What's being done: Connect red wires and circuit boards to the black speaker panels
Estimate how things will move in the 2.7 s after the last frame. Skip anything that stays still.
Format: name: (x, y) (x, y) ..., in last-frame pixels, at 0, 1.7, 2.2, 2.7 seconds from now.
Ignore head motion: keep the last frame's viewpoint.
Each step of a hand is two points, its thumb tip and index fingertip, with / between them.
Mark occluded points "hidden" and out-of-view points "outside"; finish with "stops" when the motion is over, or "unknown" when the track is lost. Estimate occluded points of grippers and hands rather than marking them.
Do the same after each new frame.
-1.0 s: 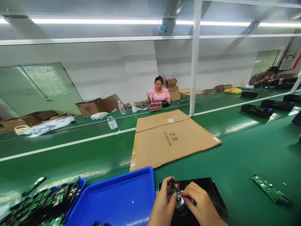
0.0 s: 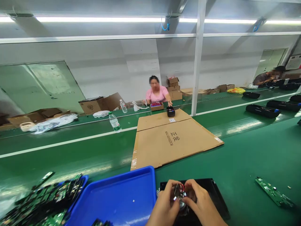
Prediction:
small green circuit board: (178, 192) (178, 192) (182, 195) (184, 196)
left hand: (177, 200)/(182, 187) (174, 196)/(177, 180) (176, 201)/(183, 186) unknown
right hand: (185, 199)/(183, 193) (185, 203)/(183, 209) (189, 203)/(179, 189) (185, 206)/(177, 191)

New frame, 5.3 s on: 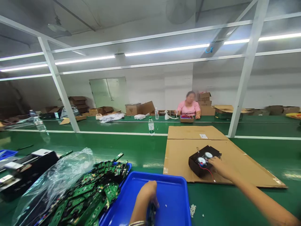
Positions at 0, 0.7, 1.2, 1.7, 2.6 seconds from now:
black speaker panel with red wires: (205, 160) outside outside stops
small green circuit board: (152, 210) (189, 193) (207, 201) (212, 215) (208, 222)
left hand: (161, 198)/(155, 195) (188, 181)/(185, 182) (210, 190)/(200, 183) (215, 221)/(217, 216) outside
right hand: (213, 166)/(208, 165) outside (221, 223)/(215, 222) outside unknown

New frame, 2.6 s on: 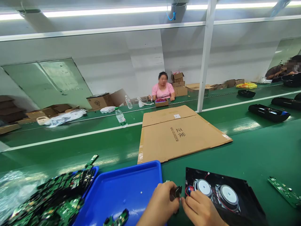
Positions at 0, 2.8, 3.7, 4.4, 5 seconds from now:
small green circuit board: (176, 195) (193, 183) (197, 188) (198, 188) (196, 192)
left hand: (173, 202)/(176, 203) (193, 187)/(190, 182) (192, 194)/(195, 188) (193, 193)/(196, 189) (193, 195)/(197, 190)

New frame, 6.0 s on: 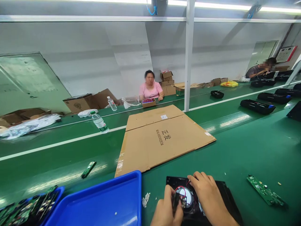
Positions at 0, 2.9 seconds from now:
left hand: (175, 202)/(176, 197) (175, 198)/(176, 183)
right hand: (197, 181)/(187, 179) outside/(184, 182)

